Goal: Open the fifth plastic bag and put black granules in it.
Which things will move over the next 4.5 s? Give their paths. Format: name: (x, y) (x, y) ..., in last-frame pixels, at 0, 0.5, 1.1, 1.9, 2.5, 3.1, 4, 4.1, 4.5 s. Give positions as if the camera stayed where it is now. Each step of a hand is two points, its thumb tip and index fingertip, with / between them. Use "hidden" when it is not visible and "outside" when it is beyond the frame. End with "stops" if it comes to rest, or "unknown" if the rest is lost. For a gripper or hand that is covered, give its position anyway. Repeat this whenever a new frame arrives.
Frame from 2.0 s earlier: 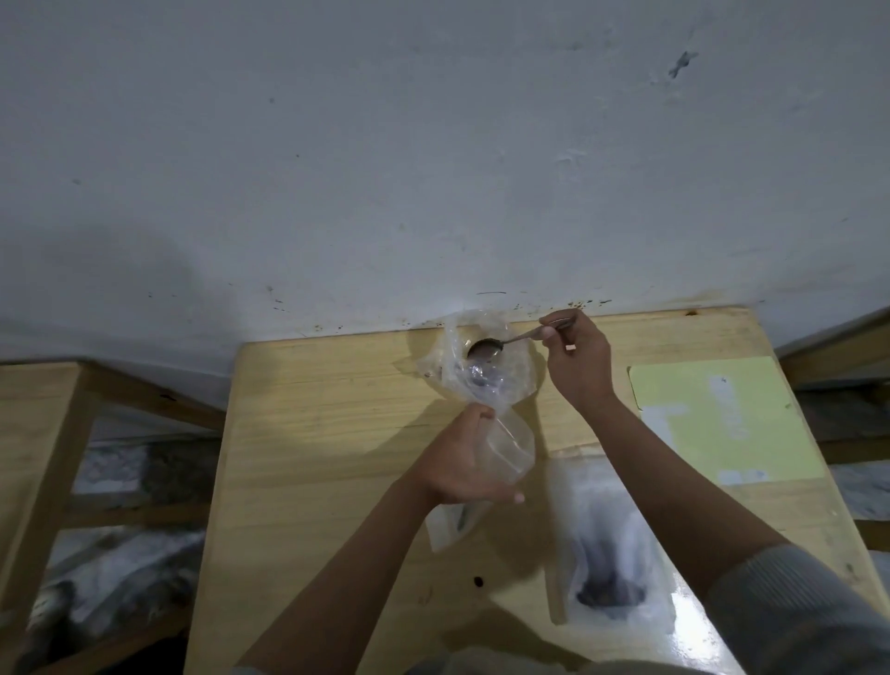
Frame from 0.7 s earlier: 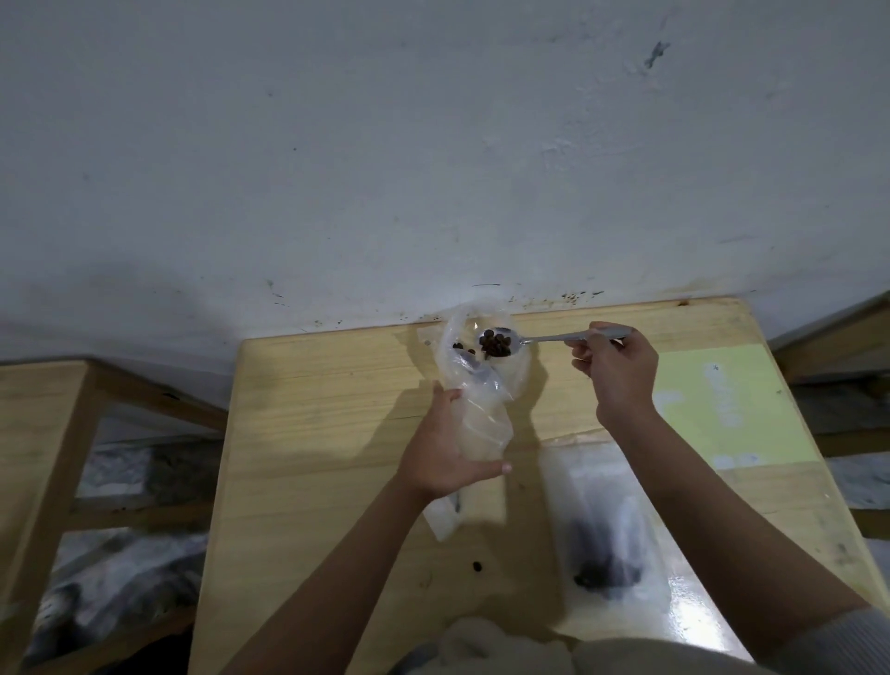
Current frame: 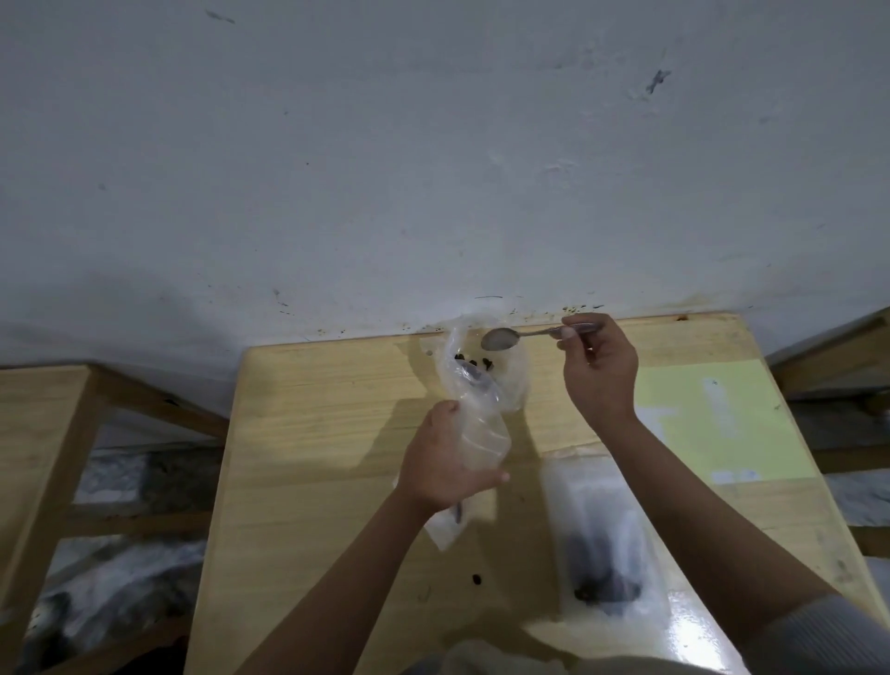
metal spoon: (540, 333) (524, 377) (538, 363) (545, 379) (530, 337) (548, 363) (565, 366) (569, 360) (600, 359)
frosted plastic zip bag: (471, 457) (474, 433) (469, 442) (470, 434) (522, 471) (530, 460) (530, 465) (529, 466) (523, 471)
crumpled clear bag of black granules: (484, 363) (487, 355) (488, 360) (498, 364) (498, 364) (515, 365) stops
left hand: (507, 472)/(456, 399) (510, 444)/(475, 386) (504, 454)/(468, 403) (502, 453)/(452, 385) (569, 486)/(520, 424) (575, 465)/(517, 407) (576, 467)/(516, 418) (576, 467)/(515, 417) (567, 476)/(496, 409)
right hand: (569, 329)/(569, 324) (545, 378)/(545, 371) (568, 370)/(570, 362) (582, 375)/(577, 370) (554, 322)/(549, 320) (569, 353)/(563, 348) (597, 368)/(595, 361) (603, 363)/(604, 356) (640, 353)/(643, 347)

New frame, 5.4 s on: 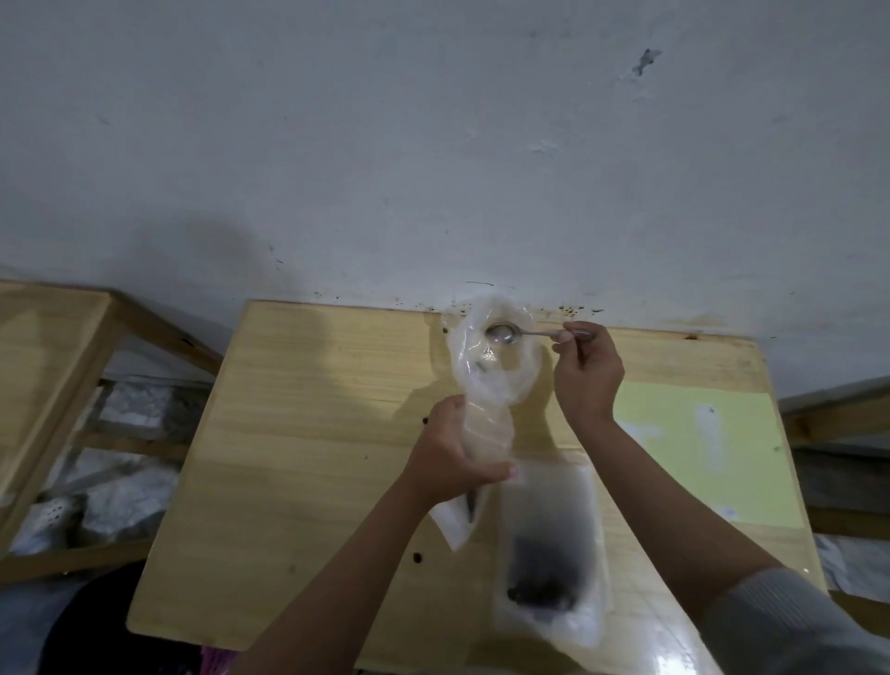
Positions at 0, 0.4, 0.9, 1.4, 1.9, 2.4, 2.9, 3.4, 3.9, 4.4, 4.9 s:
metal spoon: (537, 334) (537, 351) (542, 361) (546, 354) (567, 348) (559, 366) (540, 333) (544, 334) (548, 348) (547, 330) (552, 358)
frosted plastic zip bag: (477, 459) (491, 450) (497, 432) (492, 449) (485, 449) (475, 433) (484, 449) (503, 439) (497, 435) (490, 447) (470, 433)
crumpled clear bag of black granules: (494, 351) (495, 345) (482, 336) (490, 343) (492, 342) (492, 342) (492, 342) (488, 342) (481, 336) (484, 346) (484, 346)
left hand: (519, 469)/(476, 402) (528, 458)/(494, 393) (534, 441)/(503, 379) (532, 457)/(493, 387) (528, 461)/(478, 391) (519, 445)/(451, 366) (524, 457)/(490, 395) (547, 456)/(509, 379) (538, 445)/(500, 383) (527, 456)/(491, 390) (511, 445)/(445, 382)
right hand: (565, 331)/(565, 328) (565, 353)/(565, 348) (562, 359)/(561, 353) (578, 358)/(578, 350) (611, 345)/(613, 341) (600, 360)/(602, 355) (563, 323)/(560, 319) (556, 323)/(552, 322) (564, 347)/(561, 340) (583, 332)/(583, 327) (597, 343)/(596, 338)

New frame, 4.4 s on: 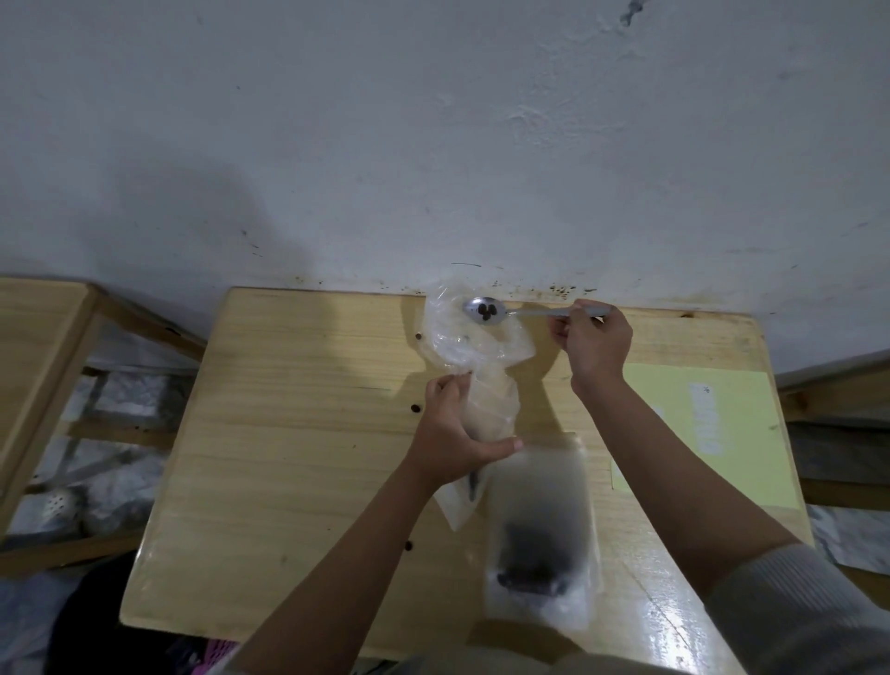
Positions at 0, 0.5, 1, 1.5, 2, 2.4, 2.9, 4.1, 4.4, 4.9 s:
metal spoon: (537, 312) (539, 343) (539, 310) (525, 336) (534, 330) (552, 334) (544, 333) (520, 311) (513, 292) (513, 290)
frosted plastic zip bag: (478, 434) (457, 421) (465, 441) (475, 419) (472, 421) (464, 427) (450, 395) (438, 387) (446, 402) (455, 403)
crumpled clear bag of black granules: (473, 328) (473, 328) (473, 328) (481, 324) (489, 321) (493, 324) (492, 324) (485, 318) stops
left hand: (517, 443)/(479, 376) (499, 433)/(431, 370) (501, 447)/(443, 385) (519, 423)/(484, 358) (515, 425)/(477, 360) (504, 428)/(458, 369) (494, 402)/(431, 326) (474, 406)/(460, 327) (482, 420)/(468, 345) (492, 416)/(465, 340)
right hand: (575, 314)/(574, 308) (586, 326)/(585, 321) (577, 302)/(575, 300) (550, 340)/(544, 333) (560, 334)/(559, 325) (585, 339)/(587, 332) (590, 325)/(591, 320) (551, 308)/(537, 301) (541, 288)/(527, 282) (533, 283)/(521, 278)

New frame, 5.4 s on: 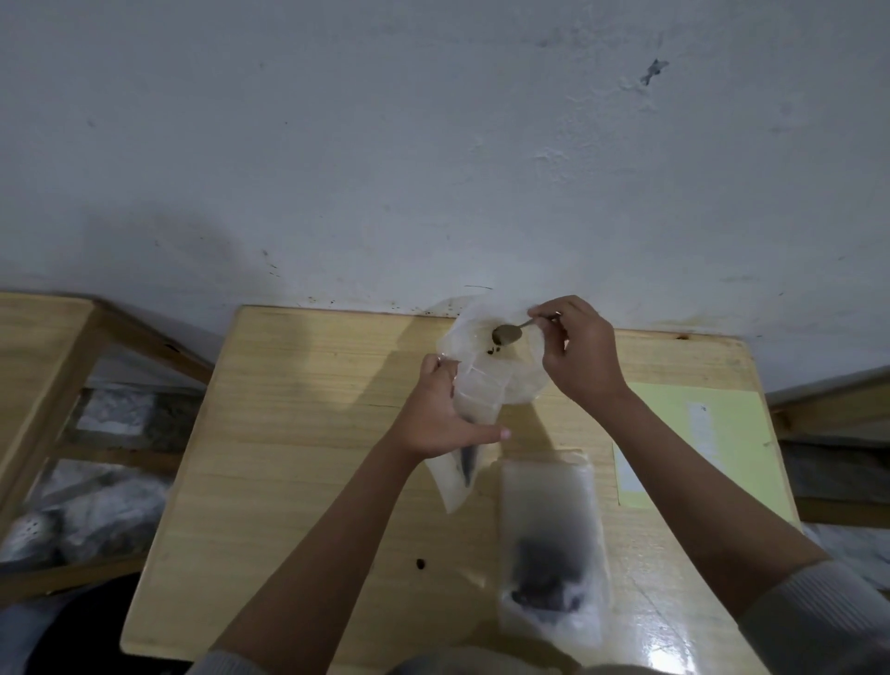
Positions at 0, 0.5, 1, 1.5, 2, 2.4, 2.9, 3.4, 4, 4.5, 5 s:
metal spoon: (526, 324) (540, 338) (535, 335) (531, 343) (540, 342) (545, 364) (550, 360) (567, 340) (567, 326) (568, 334) (545, 336)
frosted plastic zip bag: (470, 425) (484, 418) (466, 437) (470, 407) (471, 400) (470, 390) (461, 392) (463, 394) (493, 410) (497, 415) (482, 425)
crumpled clear bag of black granules: (496, 349) (504, 343) (505, 349) (510, 336) (512, 342) (508, 363) (501, 359) (513, 342) (537, 340) (537, 352) (520, 359)
left hand: (508, 433)/(477, 365) (523, 437)/(481, 363) (499, 457)/(475, 381) (512, 413)/(483, 361) (517, 400)/(486, 361) (507, 384)/(489, 347) (502, 386)/(466, 343) (495, 415)/(448, 347) (530, 426)/(500, 352) (535, 421)/(512, 376) (519, 427)/(500, 389)
right hand: (548, 317)/(536, 313) (553, 334)/(545, 325) (565, 330)/(557, 324) (552, 342)/(550, 334) (566, 345)/(557, 342) (563, 359)/(560, 354) (578, 360)/(576, 359) (607, 336)/(601, 336) (587, 326)/(582, 320) (592, 335)/(587, 328) (572, 326)/(562, 326)

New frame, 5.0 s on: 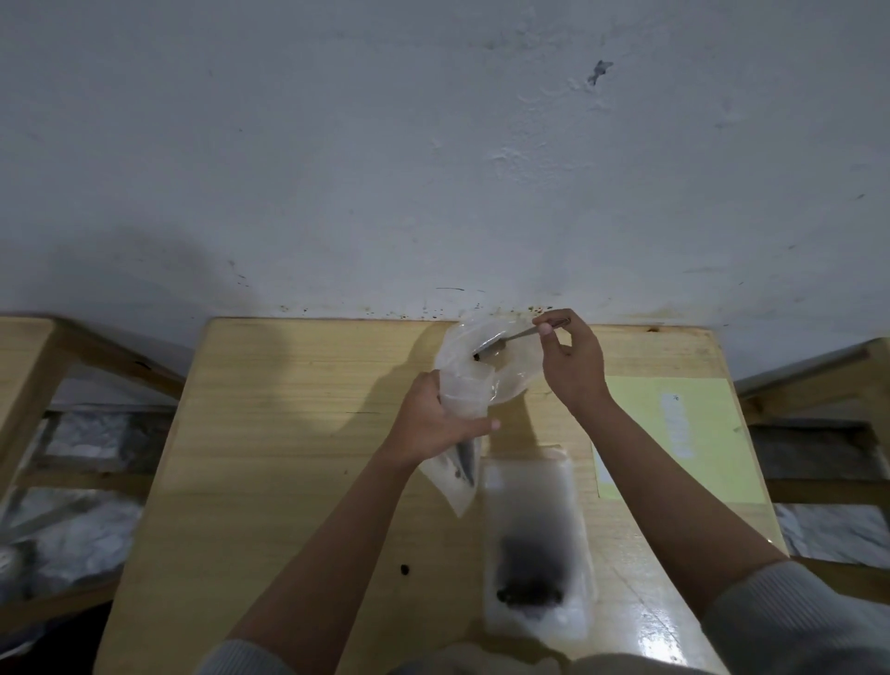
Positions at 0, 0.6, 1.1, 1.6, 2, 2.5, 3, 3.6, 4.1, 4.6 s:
metal spoon: (517, 334) (492, 304) (499, 345) (507, 370) (512, 380) (521, 368) (521, 359) (523, 364) (526, 355) (476, 373)
frosted plastic zip bag: (459, 426) (453, 424) (441, 455) (439, 459) (444, 451) (423, 428) (417, 424) (423, 424) (423, 432) (421, 435)
crumpled clear bag of black granules: (494, 358) (470, 339) (471, 374) (477, 390) (484, 393) (467, 376) stops
left hand: (496, 426)/(476, 389) (494, 421)/(458, 370) (484, 449)/(460, 397) (481, 460)/(452, 398) (485, 451)/(454, 397) (465, 426)/(433, 376) (451, 437)/(414, 365) (461, 431)/(410, 348) (459, 446)/(423, 355) (462, 443)/(410, 360)
right hand: (543, 323)/(533, 324) (513, 296)/(498, 293) (523, 339)/(514, 333) (536, 364)/(528, 360) (536, 374)/(526, 371) (552, 366)/(544, 362) (556, 356)/(546, 352) (555, 361)/(547, 357) (570, 343)/(556, 342) (506, 356)/(492, 358)

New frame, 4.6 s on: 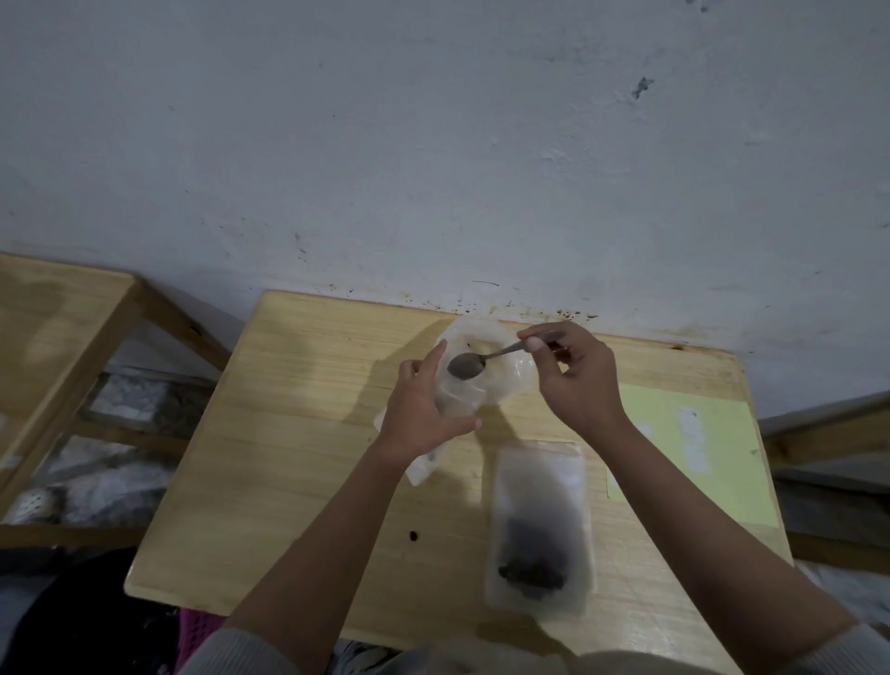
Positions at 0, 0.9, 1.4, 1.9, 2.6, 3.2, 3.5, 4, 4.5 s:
metal spoon: (505, 349) (523, 342) (508, 337) (507, 340) (535, 337) (541, 368) (551, 354) (494, 347) (534, 358)
frosted plastic zip bag: (445, 408) (444, 400) (440, 382) (432, 385) (431, 399) (444, 410) (442, 411) (430, 394) (395, 428)
crumpled clear bag of black granules: (489, 359) (490, 342) (480, 335) (475, 339) (484, 326) (503, 343) stops
left hand: (483, 419)/(443, 339) (478, 404)/(441, 337) (477, 386)/(441, 326) (469, 387)/(431, 331) (466, 416)/(423, 341) (482, 424)/(448, 342) (474, 425)/(436, 345) (467, 406)/(417, 327) (435, 434)/(371, 358)
right hand: (533, 337)/(521, 336) (548, 346)/(538, 343) (519, 344)/(520, 343) (530, 349)/(530, 350) (571, 339)/(564, 338) (570, 369)/(570, 371) (589, 355)/(583, 355) (524, 348)/(511, 341) (571, 364)/(559, 357)

